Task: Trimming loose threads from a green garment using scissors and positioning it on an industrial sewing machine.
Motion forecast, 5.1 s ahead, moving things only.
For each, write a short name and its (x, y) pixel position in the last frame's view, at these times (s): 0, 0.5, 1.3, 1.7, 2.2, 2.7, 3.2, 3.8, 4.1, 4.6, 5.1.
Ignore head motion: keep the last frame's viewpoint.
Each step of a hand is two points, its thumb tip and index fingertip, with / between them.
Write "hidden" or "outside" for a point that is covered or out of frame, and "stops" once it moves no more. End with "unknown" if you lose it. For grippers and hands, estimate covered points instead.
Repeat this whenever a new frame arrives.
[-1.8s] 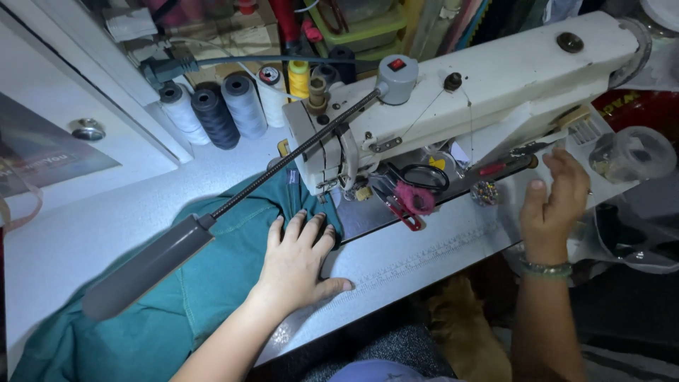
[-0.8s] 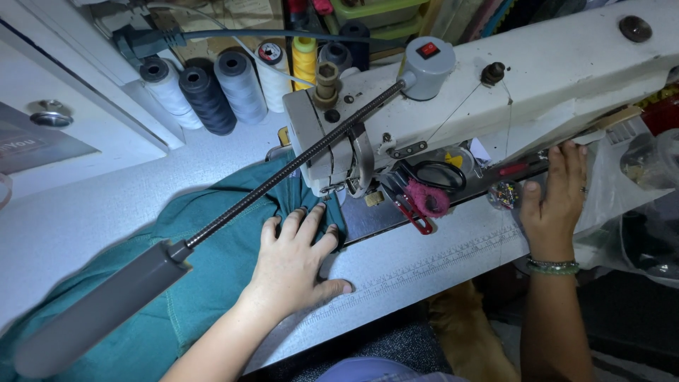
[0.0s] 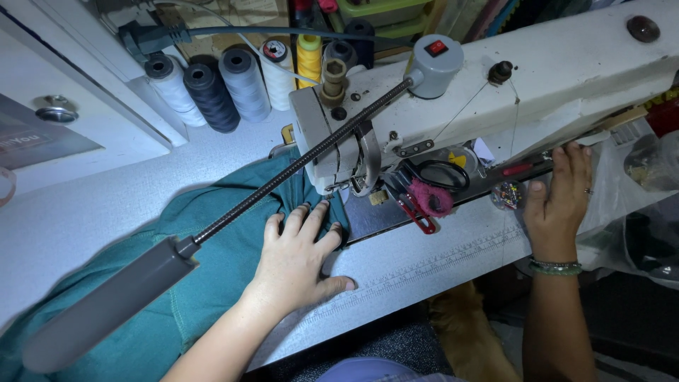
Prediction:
green garment: (189, 278) (190, 280) (190, 281) (190, 275) (188, 270) (191, 270) (191, 270) (188, 262) (173, 275) (168, 285) (184, 294)
sewing machine reverse lever: (591, 138) (591, 140) (575, 152) (590, 135) stops
left hand: (354, 289)/(336, 230) (353, 289)/(337, 232) (353, 289)/(337, 233) (347, 285)/(335, 227) (342, 276)/(332, 226) (341, 275)/(333, 229) (340, 273)/(332, 224) (332, 255)/(326, 208) (297, 227)/(297, 210) (292, 205)/(297, 215) (338, 279)/(345, 279)
right hand: (538, 184)/(558, 150) (539, 185)/(558, 152) (541, 178)/(542, 164) (552, 184)/(567, 155) (360, 244)/(340, 233) (364, 239)/(340, 231) (364, 239)/(342, 227) (360, 233)/(338, 217) (354, 228)/(337, 216) (353, 227)/(338, 218) (354, 234)/(336, 223)

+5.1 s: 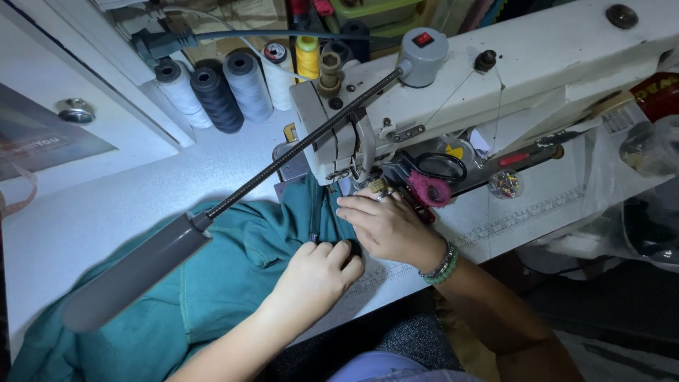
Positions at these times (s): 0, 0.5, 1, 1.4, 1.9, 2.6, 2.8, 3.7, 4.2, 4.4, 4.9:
green garment: (196, 281) (195, 275) (195, 275) (195, 276) (197, 274) (193, 269) stops
left hand: (342, 266)/(349, 265) (332, 247)/(332, 223) (333, 255)/(331, 224) (345, 251)/(339, 223) (346, 250)/(337, 223) (342, 239)/(332, 211) (341, 236)/(331, 209) (340, 233)/(330, 206) (340, 228)/(331, 202) stops
right hand: (356, 222)/(338, 212) (358, 225)/(344, 215) (361, 231)/(344, 221) (367, 247)/(354, 240) (364, 248)/(355, 238) (361, 245)/(352, 226) (360, 245)/(352, 225) (357, 242)/(350, 220) (358, 240)/(353, 216) (359, 239)/(352, 214) (536, 212)/(539, 180)

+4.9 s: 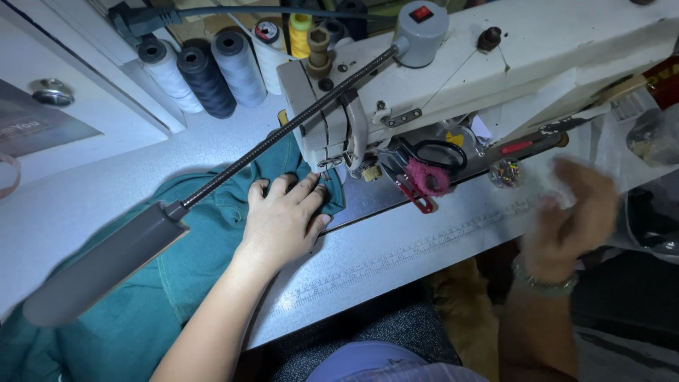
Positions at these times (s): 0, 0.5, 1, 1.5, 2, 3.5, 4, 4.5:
green garment: (178, 261) (180, 260) (180, 263) (183, 260) (182, 259) (175, 272) stops
sewing machine reverse lever: (591, 111) (593, 112) (590, 114) (577, 124) (590, 113) (605, 120) stops
left hand: (327, 217)/(322, 190) (326, 213)/(320, 185) (326, 211)/(320, 182) (327, 212)/(322, 184) (328, 211)/(322, 178) (314, 216)/(320, 189) (316, 225)/(321, 204) (331, 217)/(317, 222)
right hand: (530, 206)/(535, 173) (546, 156)/(561, 122) (547, 154)/(557, 128) (549, 147)/(543, 138) (552, 149)/(558, 126) outside unknown

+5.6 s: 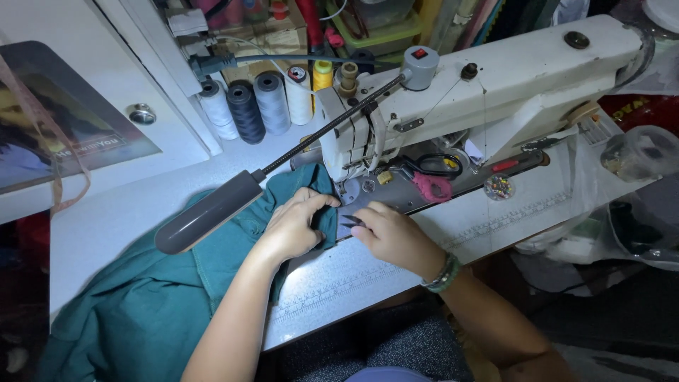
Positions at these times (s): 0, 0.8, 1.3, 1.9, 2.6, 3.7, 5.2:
green garment: (202, 271) (202, 272) (202, 270) (200, 272) (199, 273) (198, 268) (231, 297)
red thread snips: (355, 222) (343, 222) (386, 244) (351, 198) hidden (402, 173) hidden
left hand: (321, 237)/(333, 204) (321, 234)/(332, 205) (333, 230)/(326, 221) (308, 217)/(312, 223) (312, 220)/(315, 222) (319, 218)/(327, 213) (243, 208)/(183, 192)
right hand: (359, 228)/(357, 220) (342, 222)/(343, 221) (375, 218)/(367, 223) (351, 210)/(347, 209) (335, 224)/(342, 223) (398, 182)/(397, 175) (382, 175)/(383, 163)

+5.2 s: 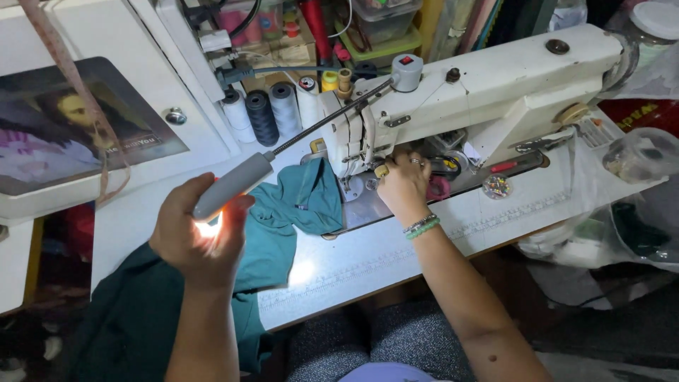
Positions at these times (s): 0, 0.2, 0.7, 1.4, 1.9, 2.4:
green garment: (246, 260) (246, 260) (246, 260) (213, 259) (207, 268) (208, 268)
left hand: (256, 191)/(209, 176) (253, 190)/(211, 174) (251, 195)/(205, 170) (332, 191)/(311, 170) (307, 200)/(312, 191) (299, 203)/(303, 191)
right hand: (387, 178)/(387, 167) (383, 188)/(385, 177) (364, 218)/(345, 180) (364, 211)/(359, 210) (328, 219)/(330, 206) (404, 192)/(402, 179)

